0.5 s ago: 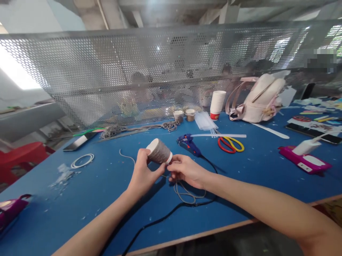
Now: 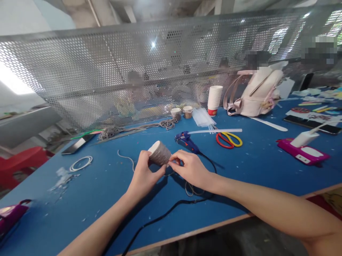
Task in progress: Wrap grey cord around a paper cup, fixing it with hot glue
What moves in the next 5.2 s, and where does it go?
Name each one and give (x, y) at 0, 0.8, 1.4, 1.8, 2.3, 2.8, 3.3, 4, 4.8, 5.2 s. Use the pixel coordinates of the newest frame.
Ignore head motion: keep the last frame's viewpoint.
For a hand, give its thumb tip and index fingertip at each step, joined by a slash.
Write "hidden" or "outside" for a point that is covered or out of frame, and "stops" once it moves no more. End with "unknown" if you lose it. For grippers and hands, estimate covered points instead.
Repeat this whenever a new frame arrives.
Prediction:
grey cord: (189, 189) (193, 185) (194, 185) (195, 183) (191, 183) (190, 186) (189, 187) (172, 172) (172, 173) (190, 184)
left hand: (164, 164)/(156, 160) (165, 166)/(156, 161) (164, 165)/(156, 160) (164, 165)/(156, 160) (164, 166)/(152, 148) (163, 163)/(148, 141) (165, 164)/(150, 144) (166, 167)/(154, 149) (163, 164)/(155, 148) (163, 164)/(150, 141)
right hand: (171, 163)/(170, 165) (172, 159)/(173, 162) (171, 159)/(173, 163) (171, 157)/(173, 161) (169, 158)/(170, 156) (170, 160)/(171, 161) (173, 166)/(172, 164) (172, 163)/(173, 166) (171, 162)/(173, 166) (169, 162)/(170, 156)

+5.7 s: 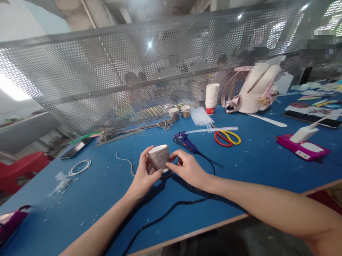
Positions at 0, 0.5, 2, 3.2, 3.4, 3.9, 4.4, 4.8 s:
cord-wrapped paper cup: (159, 157) (155, 154) (146, 148) (142, 149) (141, 149) (143, 152) (147, 157) (139, 153)
blue hot glue gun: (184, 140) (184, 140) (184, 140) (184, 140) (184, 140) (184, 140) (180, 139) (177, 157)
grey cord: (171, 174) (168, 174) (150, 179) (165, 192) stops
left hand: (163, 168)/(154, 148) (160, 164)/(148, 149) (153, 157)/(135, 149) (149, 156)/(137, 146) (148, 157)/(135, 146) (149, 160)/(136, 148) (150, 165)/(140, 151) (144, 162)/(130, 149)
right hand: (167, 164)/(169, 161) (170, 164)/(169, 163) (155, 189)/(162, 192) unknown

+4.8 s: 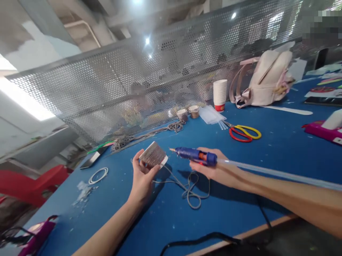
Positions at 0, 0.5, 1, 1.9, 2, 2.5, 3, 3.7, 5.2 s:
blue hot glue gun: (196, 155) (188, 171) (188, 172) (188, 175) (187, 177) (187, 176) (189, 174) (191, 173) (191, 170)
right hand: (191, 164)/(195, 164) (185, 178)/(192, 180) (185, 179)/(193, 182) (186, 181)/(192, 183) (186, 183)/(191, 183) (185, 183)/(192, 184) (187, 181)/(193, 183) (187, 179)/(197, 182) (185, 178)/(195, 183)

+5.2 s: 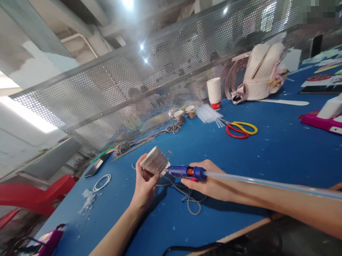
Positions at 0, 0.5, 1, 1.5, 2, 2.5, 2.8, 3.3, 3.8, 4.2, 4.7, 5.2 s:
cord-wrapped paper cup: (156, 162) (155, 162) (152, 161) (154, 162) (156, 165) (158, 164) (160, 165) (160, 166) (160, 167) (160, 166) (162, 166) (164, 165)
blue hot glue gun: (187, 172) (188, 169) (195, 138) (190, 142) (192, 144) stops
grey cord: (191, 198) (191, 198) (191, 198) (191, 198) (184, 204) (186, 197) (185, 194) (180, 189) (179, 190) (180, 190) (179, 190) (177, 186)
left hand: (161, 172)/(147, 156) (160, 171)/(148, 157) (156, 169)/(145, 159) (160, 173)/(144, 158) (166, 178)/(145, 161) (167, 178)/(149, 161) (168, 178)/(151, 161) (167, 178)/(152, 161) (165, 178)/(153, 160) (164, 178)/(152, 157) (163, 177)/(152, 155) (165, 178)/(157, 160)
right hand: (183, 180)/(194, 184) (184, 178)/(195, 182) (189, 147)/(192, 152) (191, 149)/(196, 146) (166, 187)/(169, 174) (173, 180)/(174, 182) (173, 176)/(176, 178) (175, 172)/(177, 176) (175, 170)/(177, 173) (175, 171)/(177, 174) stops

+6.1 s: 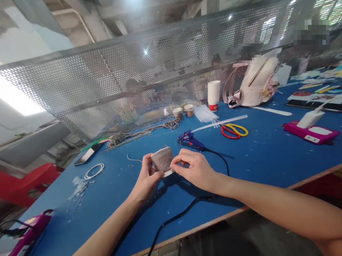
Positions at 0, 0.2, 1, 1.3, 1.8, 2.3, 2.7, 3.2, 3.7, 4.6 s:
cord-wrapped paper cup: (162, 161) (162, 161) (161, 160) (161, 160) (163, 159) (162, 159) (163, 160) (163, 160) (159, 159) (151, 155)
blue hot glue gun: (190, 140) (190, 140) (190, 140) (190, 140) (190, 140) (190, 140) (190, 140) (190, 140) (190, 140) (190, 153)
grey cord: (175, 173) (176, 173) (176, 178) (176, 178) (177, 178) (175, 178) (175, 176) (175, 177) (189, 184) (189, 184)
left hand: (164, 172)/(156, 158) (163, 173)/(155, 160) (165, 173)/(154, 158) (163, 170)/(153, 157) (160, 168)/(153, 149) (165, 167)/(154, 152) (165, 167)/(156, 153) (168, 171)/(155, 155) (164, 168)/(150, 152) (160, 163)/(142, 150)
right hand: (174, 165)/(172, 169) (174, 165)/(174, 169) (172, 167)/(176, 168) (171, 169)/(176, 163) (171, 168)/(176, 164) (175, 170)/(174, 172) (174, 169)/(174, 171) (174, 168)/(174, 171) (195, 160)/(191, 161) (187, 162)/(192, 162)

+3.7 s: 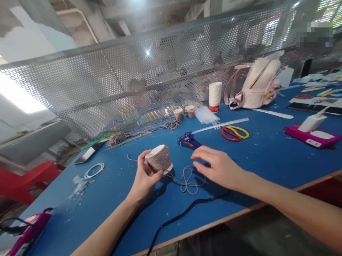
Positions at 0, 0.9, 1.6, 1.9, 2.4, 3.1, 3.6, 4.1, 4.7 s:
cord-wrapped paper cup: (159, 159) (152, 156) (152, 155) stops
blue hot glue gun: (190, 141) (191, 155) (186, 165) (185, 169) (186, 170) (189, 162) (186, 171) (191, 158) (187, 138)
left hand: (164, 169)/(150, 153) (160, 163)/(143, 151) (161, 164)/(143, 151) (160, 164)/(144, 151) (161, 165)/(145, 151) (160, 165)/(146, 150) stops
right hand: (195, 162)/(191, 162) (187, 163)/(192, 163) (182, 173)/(190, 175) (183, 176)/(188, 176) (183, 176)/(188, 177) (184, 170)/(192, 173) (182, 178)/(188, 179) (185, 166)/(192, 172) (183, 142)/(188, 147)

